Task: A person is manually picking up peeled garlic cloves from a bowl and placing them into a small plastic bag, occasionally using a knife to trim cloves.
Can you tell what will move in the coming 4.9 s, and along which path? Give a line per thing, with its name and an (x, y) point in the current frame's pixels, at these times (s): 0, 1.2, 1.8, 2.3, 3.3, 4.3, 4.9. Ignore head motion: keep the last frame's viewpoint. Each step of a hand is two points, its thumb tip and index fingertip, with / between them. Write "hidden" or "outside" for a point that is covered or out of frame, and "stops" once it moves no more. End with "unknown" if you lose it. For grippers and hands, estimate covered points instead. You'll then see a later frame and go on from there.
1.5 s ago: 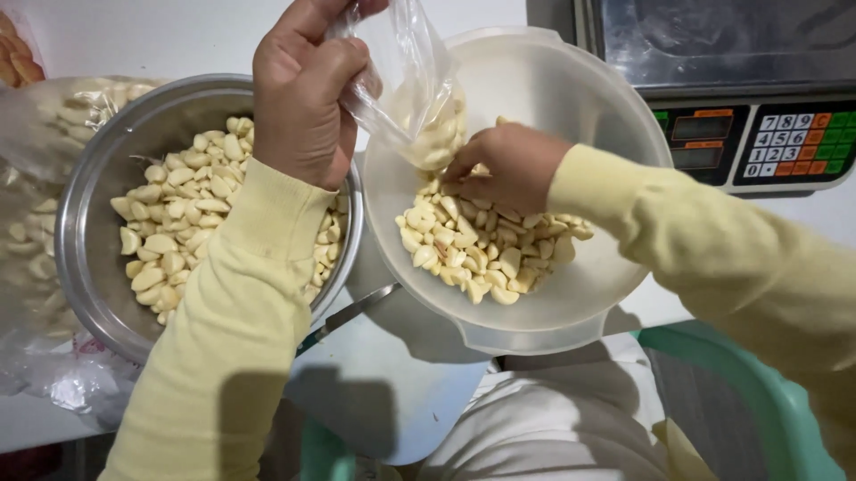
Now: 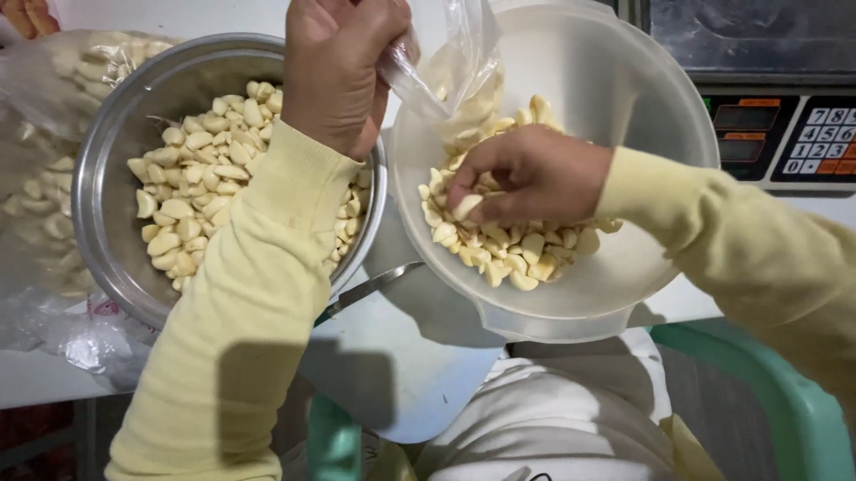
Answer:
small clear plastic bag: (452, 69) (456, 64) (457, 65) (459, 70) (460, 78) (476, 38) (507, 48)
handful of peeled garlic cloves: (467, 206) hidden hidden hidden (519, 192) (582, 144) (575, 34)
left hand: (407, 20)/(384, 28) (409, 12)/outside (411, 13)/(417, 3) (414, 19)/(402, 29) (420, 30)/(402, 41) (447, 42)/outside (482, 56)/outside
right hand: (471, 223)/(452, 209) (516, 182)/(514, 174) (504, 184)/(502, 183) (497, 210)/(502, 194) (497, 219)/(497, 206) (597, 119)/(537, 122) outside

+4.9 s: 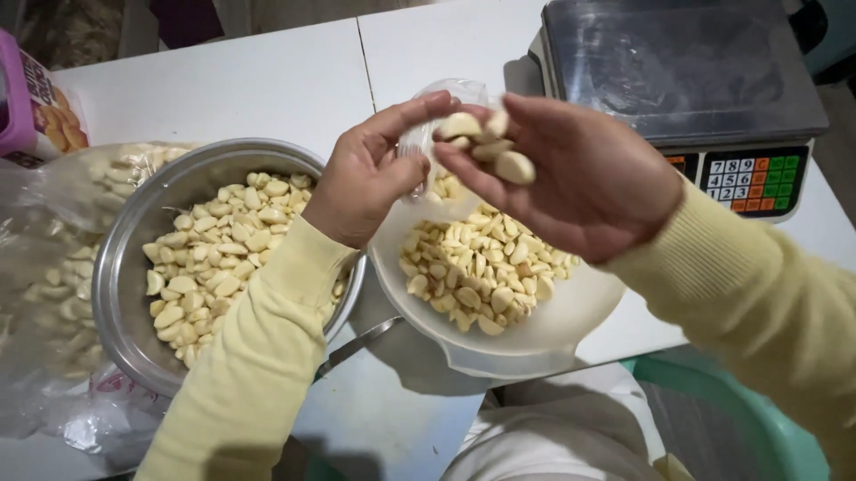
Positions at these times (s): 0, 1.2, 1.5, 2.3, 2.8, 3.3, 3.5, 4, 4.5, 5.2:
small clear plastic bag: (441, 154) (436, 159) (431, 160) (432, 159) (435, 161) (435, 166) (437, 165) (440, 169) (440, 168) (427, 170)
left hand: (423, 161)/(451, 99) (408, 160)/(423, 103) (407, 155)/(416, 102) (404, 163)/(424, 107) (412, 159)/(431, 108) (411, 168)/(431, 114) (412, 168)/(432, 113) (415, 169)/(438, 117) (416, 171)/(439, 117) (418, 170)/(435, 108)
right hand: (503, 96)/(453, 111) (656, 119)/(625, 97) (679, 167)/(655, 147) unknown

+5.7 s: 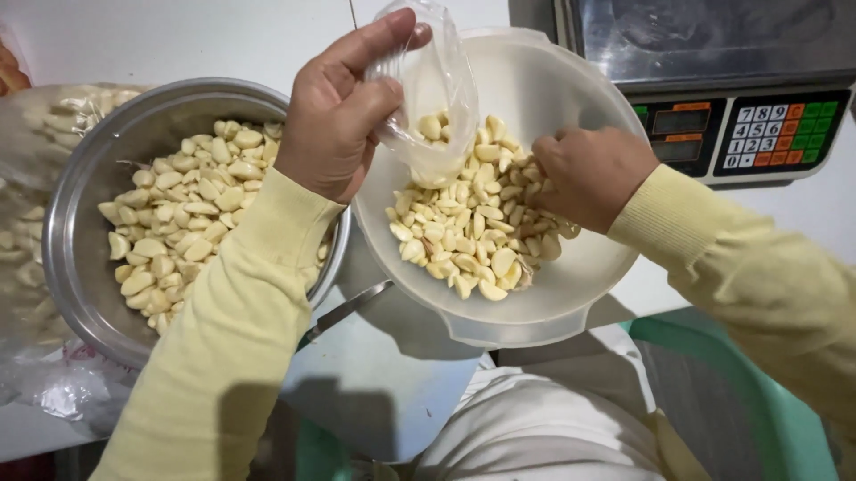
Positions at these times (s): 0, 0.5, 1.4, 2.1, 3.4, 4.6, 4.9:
handful of peeled garlic cloves: hidden hidden (554, 223) (581, 147) hidden hidden hidden
left hand: (399, 91)/(410, 17) (400, 94)/(419, 28) (403, 97)/(417, 23) (405, 99)/(424, 28) (406, 100)/(427, 30) (398, 94)/(421, 34) (386, 74)/(392, 48)
right hand: (530, 196)/(560, 173) (550, 186)/(546, 178) (547, 252)/(541, 239) (544, 170)/(535, 141) (467, 271)/(446, 256) (444, 127)/(413, 92) (443, 286)/(399, 249)

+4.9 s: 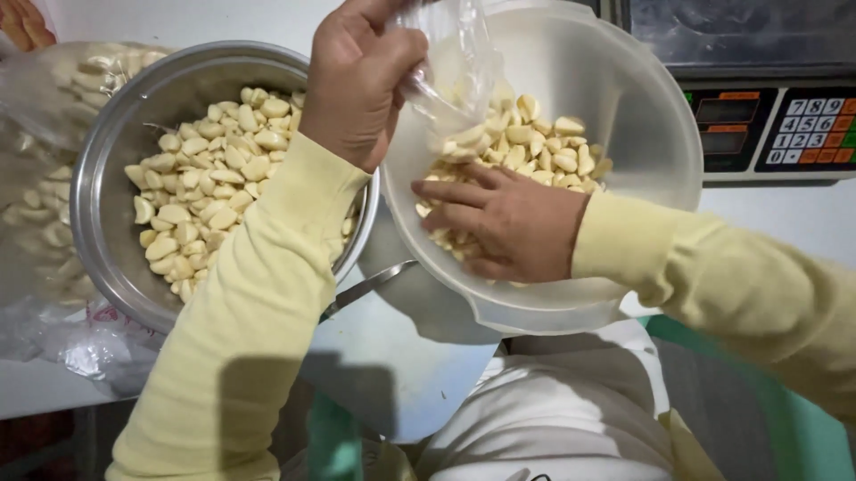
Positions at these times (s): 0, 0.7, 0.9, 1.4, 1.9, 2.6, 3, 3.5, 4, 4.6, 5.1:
small clear plastic bag: (455, 77) (461, 78) (465, 81) (465, 74) (469, 69) (467, 73) (469, 72) (471, 80) (470, 72) (489, 75) (477, 81)
translucent white plastic bowl: (540, 166) (551, 164) (555, 162) stops
large peeled garlic clove: hidden hidden hidden (559, 132) (562, 149) (534, 180) (548, 173) hidden hidden hidden hidden
few peeled garlic cloves: hidden hidden hidden hidden hidden hidden hidden hidden (526, 186) (632, 83) hidden
left hand: (428, 42)/(437, 14) (431, 55)/outside (433, 57)/outside (434, 52)/outside (434, 49)/outside (434, 53)/outside (436, 56)/outside (437, 58)/outside (439, 58)/outside (457, 77)/outside (456, 71)/outside
right hand: (468, 270)/(426, 229) (502, 242)/(496, 243) (540, 195)/(529, 193) (557, 115)/(536, 149) (562, 127)/(549, 139) (532, 177)/(529, 188) (547, 157)/(556, 197) (558, 128)/(543, 142) (534, 198)/(531, 176) (640, 59)/(600, 33) (502, 45)/(459, 19)

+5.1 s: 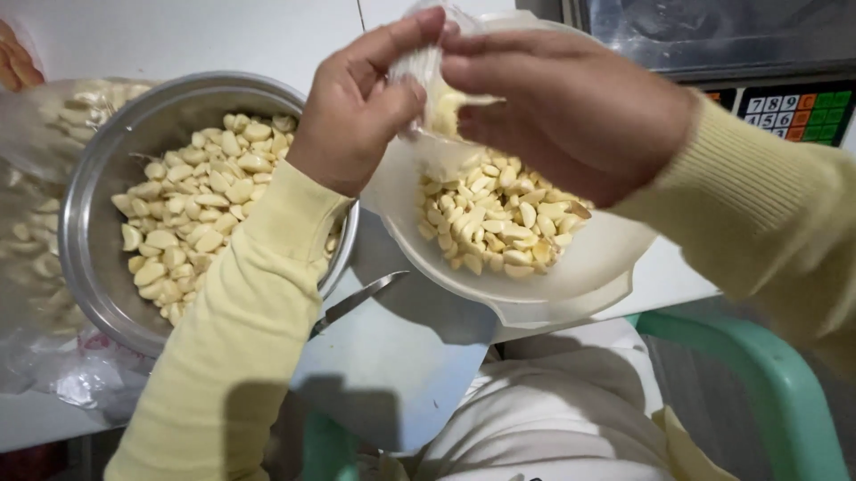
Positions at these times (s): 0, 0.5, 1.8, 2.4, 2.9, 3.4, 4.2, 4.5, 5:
small clear plastic bag: (439, 100) (440, 101) (412, 85) (418, 83) (417, 78) (417, 85) (416, 76) (422, 81) (424, 62)
left hand: (418, 93)/(440, 14) (408, 86)/(425, 18) (361, 37)/(356, 59) (372, 47)/outside (368, 43)/outside (373, 49)/(377, 8) (358, 41)/outside (371, 46)/outside (392, 60)/outside
right hand: (450, 69)/(415, 46) (533, 252)/(531, 255) (545, 210)/(549, 223) (509, 237)/(497, 233) (463, 191)/(432, 185) (492, 153)/(483, 155) (511, 160)/(494, 164) (499, 179)/(474, 164) (524, 148)/(485, 134)

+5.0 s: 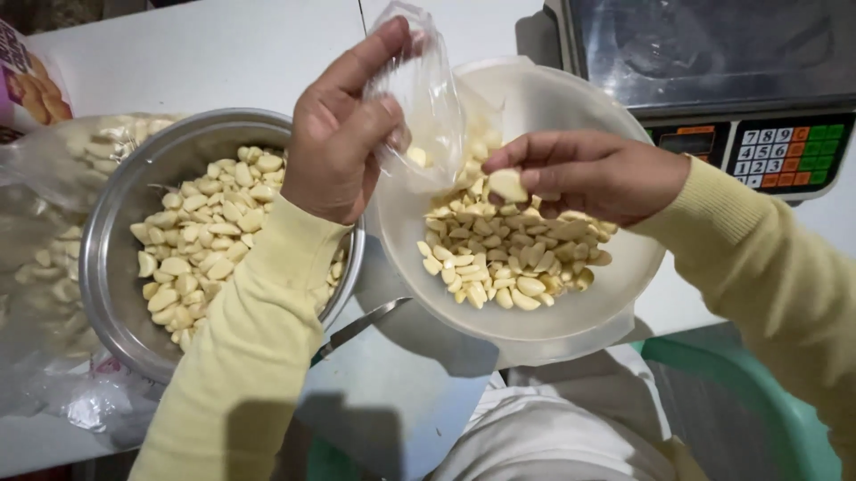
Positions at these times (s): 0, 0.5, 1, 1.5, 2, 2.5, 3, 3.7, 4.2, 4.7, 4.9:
small clear plastic bag: (431, 107) (459, 135) (429, 100) (426, 114) (429, 110) (429, 120) (433, 128) (437, 125) (424, 126) (423, 133) (426, 136)
few peeled garlic cloves: (508, 186) (501, 133) hidden hidden hidden hidden hidden hidden hidden hidden hidden
left hand: (401, 107)/(395, 29) (458, 138)/(476, 58) (373, 77)/outside (374, 78)/(368, 9) (385, 95)/(370, 16) (383, 97)/(369, 16) (379, 89)/(379, 41) (365, 87)/(374, 50) (357, 81)/(352, 96) (362, 78)/(351, 80) (362, 79)/(359, 98)
right hand: (527, 184)/(489, 170) (506, 102)/(502, 108) (545, 95)/(512, 81) (482, 167)/(481, 161) (469, 207)/(469, 177) (469, 207)/(476, 189) (549, 320)/(507, 273) (557, 169)/(542, 169) (506, 181)/(459, 177) (478, 199)/(474, 186) (477, 186)/(484, 189)

